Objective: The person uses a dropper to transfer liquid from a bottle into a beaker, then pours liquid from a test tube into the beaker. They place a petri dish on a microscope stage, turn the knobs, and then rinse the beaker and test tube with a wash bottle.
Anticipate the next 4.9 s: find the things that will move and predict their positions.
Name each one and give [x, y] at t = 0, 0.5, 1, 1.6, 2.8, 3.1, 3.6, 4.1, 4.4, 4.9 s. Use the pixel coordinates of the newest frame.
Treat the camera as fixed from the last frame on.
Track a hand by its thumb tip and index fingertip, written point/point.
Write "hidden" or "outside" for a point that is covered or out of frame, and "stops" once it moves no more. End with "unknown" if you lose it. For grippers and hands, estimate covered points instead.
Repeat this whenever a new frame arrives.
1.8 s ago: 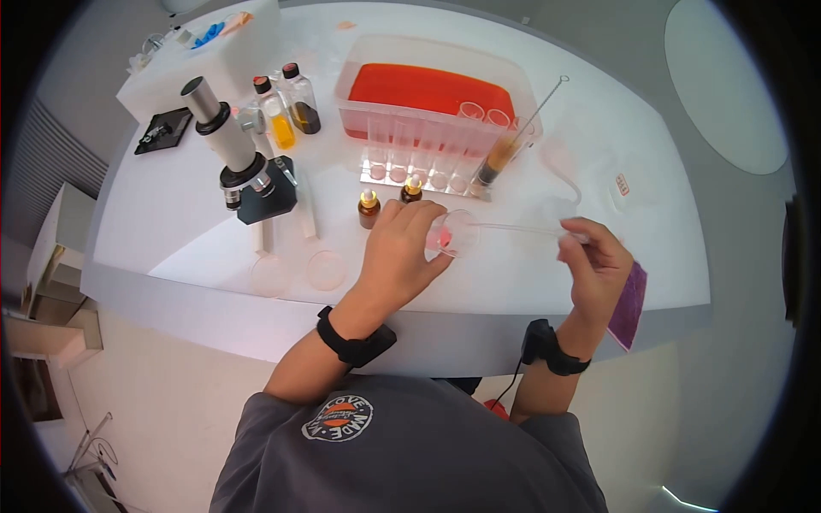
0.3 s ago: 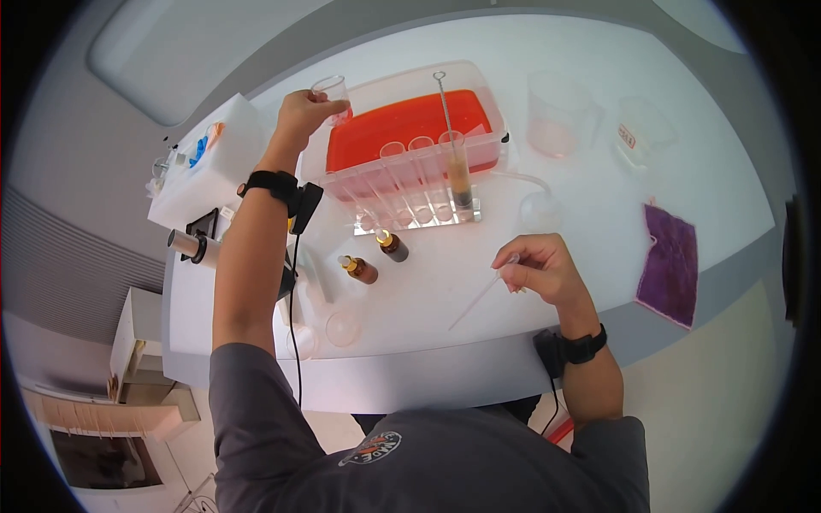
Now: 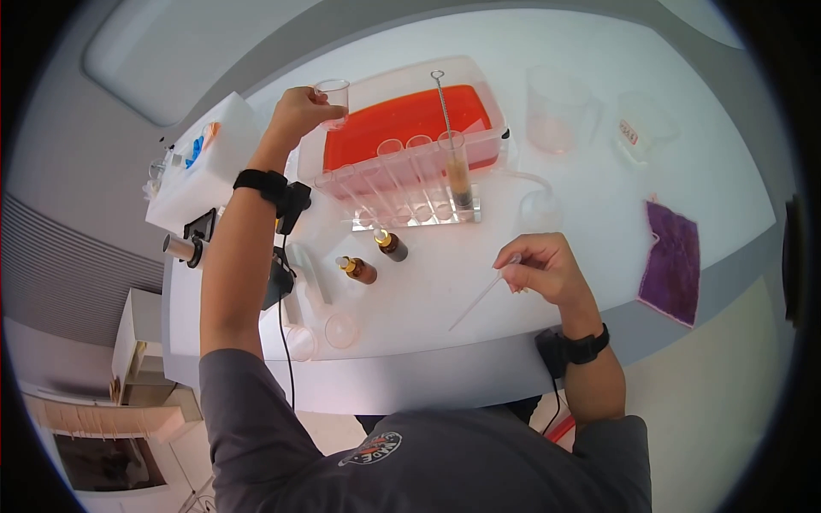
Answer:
small clear beaker: [333, 103] [338, 99] [342, 94] [329, 95] [294, 62] [300, 75] [311, 103] [338, 195] [416, 289] [426, 291]
clear plastic dropper: [488, 290] [487, 292] [487, 294] [486, 294] [452, 253] [451, 254] [463, 275] [488, 291] [491, 287] [489, 273]
left hand: [341, 112]/[323, 106] [323, 94]/[335, 88] [326, 82]/[341, 72] [308, 86]/[326, 73] [287, 77]/[271, 48] [291, 90]/[280, 62] [300, 121]/[298, 89] [346, 233]/[329, 189] [425, 313]/[411, 275] [436, 315]/[419, 272]
right hand: [504, 271]/[499, 268] [502, 276]/[497, 271] [502, 278]/[498, 275] [501, 276]/[497, 273] [469, 218]/[462, 221] [463, 223]/[459, 229] [465, 244]/[463, 256] [510, 251]/[497, 252] [521, 243]/[508, 250] [528, 234]/[513, 237]

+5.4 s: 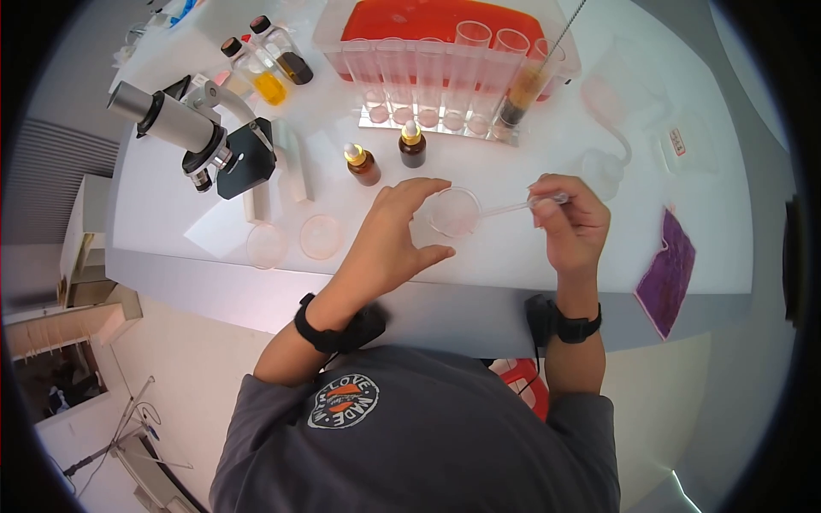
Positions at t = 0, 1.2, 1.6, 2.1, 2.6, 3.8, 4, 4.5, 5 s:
clear plastic dropper: [511, 208] [483, 210] stops
translucent plastic wash bottle: [599, 171] [594, 181] [593, 181] [615, 168] [557, 142] [539, 142] [540, 143] [543, 143] [640, 183]
clear test tube: [367, 80] [363, 86] [346, 52] [320, 69] [335, 92] [358, 107] [359, 107] [354, 106] [295, 71]
left hand: [447, 250]/[446, 186] [369, 85]/[363, 67] [355, 63]/[342, 49] [341, 96]/[311, 59] [344, 117]/[335, 68] [347, 123]/[343, 74] [347, 124]/[343, 73] [346, 125]/[338, 75] [312, 75]/[295, 48]
right hand: [536, 203]/[533, 188] [591, 211]/[609, 161] [571, 206]/[583, 159] [590, 198]/[601, 139] [555, 200]/[554, 94] [536, 190]/[539, 96] [536, 192]/[542, 97] [536, 193]/[551, 97] [623, 205]/[629, 147]

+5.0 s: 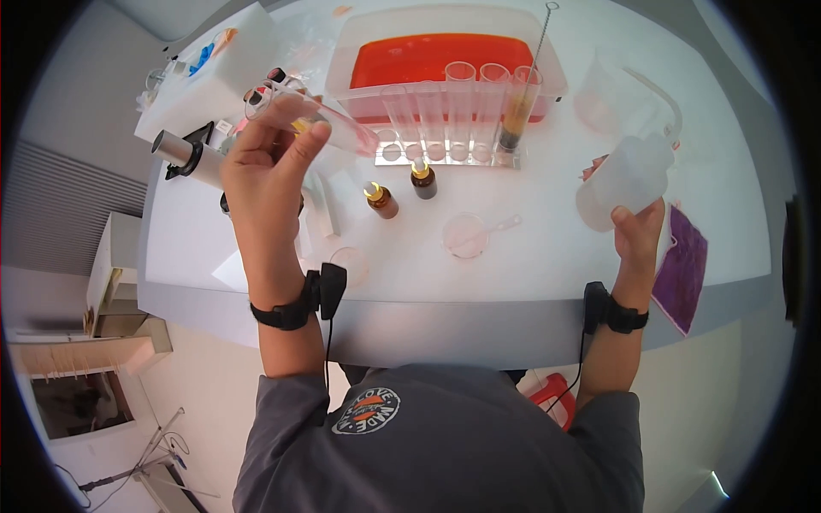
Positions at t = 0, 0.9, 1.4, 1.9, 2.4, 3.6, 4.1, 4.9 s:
translucent plastic wash bottle: [625, 182] [605, 178] stops
clear test tube: [314, 122] [321, 99] [310, 81] [317, 42] [332, 16] outside [359, 22] hidden
left hand: [329, 128]/[313, 106] [306, 82]/[300, 70] [297, 62]/[293, 57] [301, 20]/[296, 18] outside outside [377, 21]/[372, 22] outside
right hand: [613, 207]/[615, 151] [596, 192]/[601, 156] stops

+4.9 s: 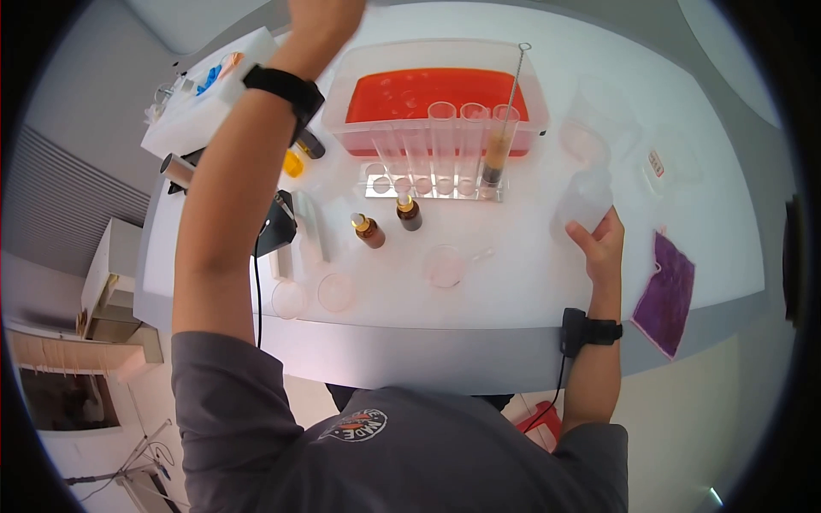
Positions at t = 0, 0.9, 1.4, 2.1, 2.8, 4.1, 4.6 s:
clear test tube: hidden [328, 108] [356, 137] [360, 143] [367, 158] stops
clear test tube: [394, 156] [394, 156] [394, 156] [394, 156] [394, 156] [371, 112] [357, 131]
left hand: outside [337, 105]/[324, 91] [359, 136]/[352, 122] [363, 141]/[356, 127] [374, 166]/[360, 136] [357, 106]/[348, 88] [371, 151]/[366, 105]

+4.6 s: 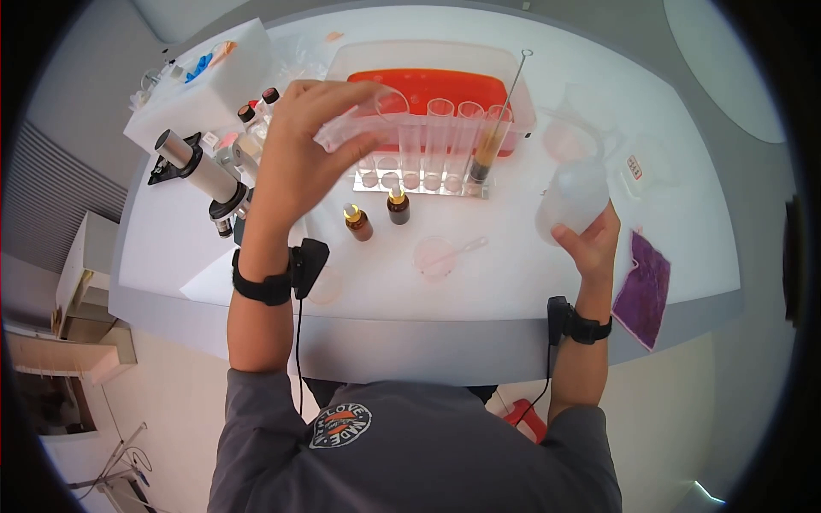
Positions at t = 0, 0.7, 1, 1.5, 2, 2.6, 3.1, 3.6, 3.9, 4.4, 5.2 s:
translucent plastic wash bottle: [573, 200] [513, 187] [513, 188] [514, 188] [574, 193] [562, 202] stops
clear test tube: [359, 121] [382, 137] [380, 139] [356, 131] [332, 124] [316, 91] [327, 78] [320, 54] [327, 48] [351, 32] outside
left hand: [379, 138]/[380, 93] [389, 162]/[399, 118] [388, 167]/[396, 120] unknown
right hand: [554, 225]/[571, 175] [503, 222]/[512, 159] [502, 218]/[513, 160] [505, 219]/[516, 163] [554, 214]/[572, 169] [551, 216]/[559, 184] [547, 216]/[557, 184] unknown

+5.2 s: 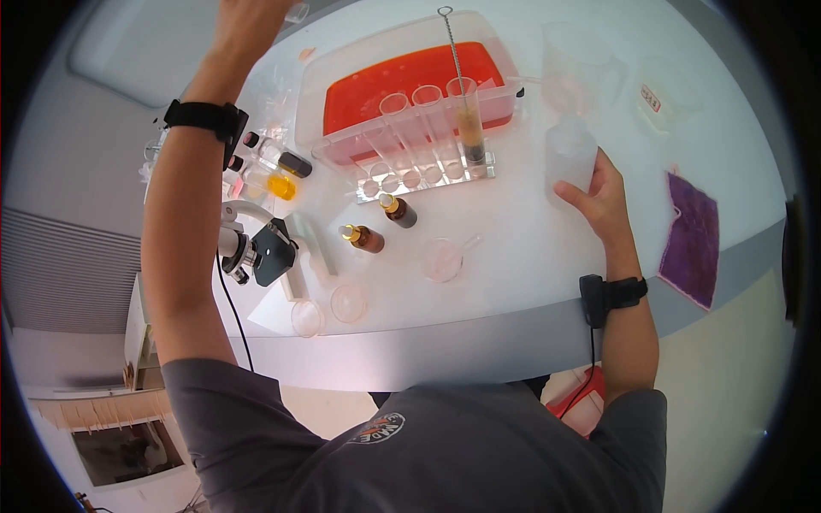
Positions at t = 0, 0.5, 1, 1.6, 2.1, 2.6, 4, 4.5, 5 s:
clear test tube: [287, 10] [275, 10] [271, 16] [278, 52] [276, 63] [268, 61] [353, 147] [357, 146] [371, 156]
left hand: [284, 16]/outside [291, 30]/[301, 18] [293, 25]/[306, 11] [306, 64]/[320, 46] [299, 69]/[314, 52] [280, 35]/[265, 23] [343, 134]/[328, 115] [347, 137]/[333, 114] [360, 160]/[348, 138]

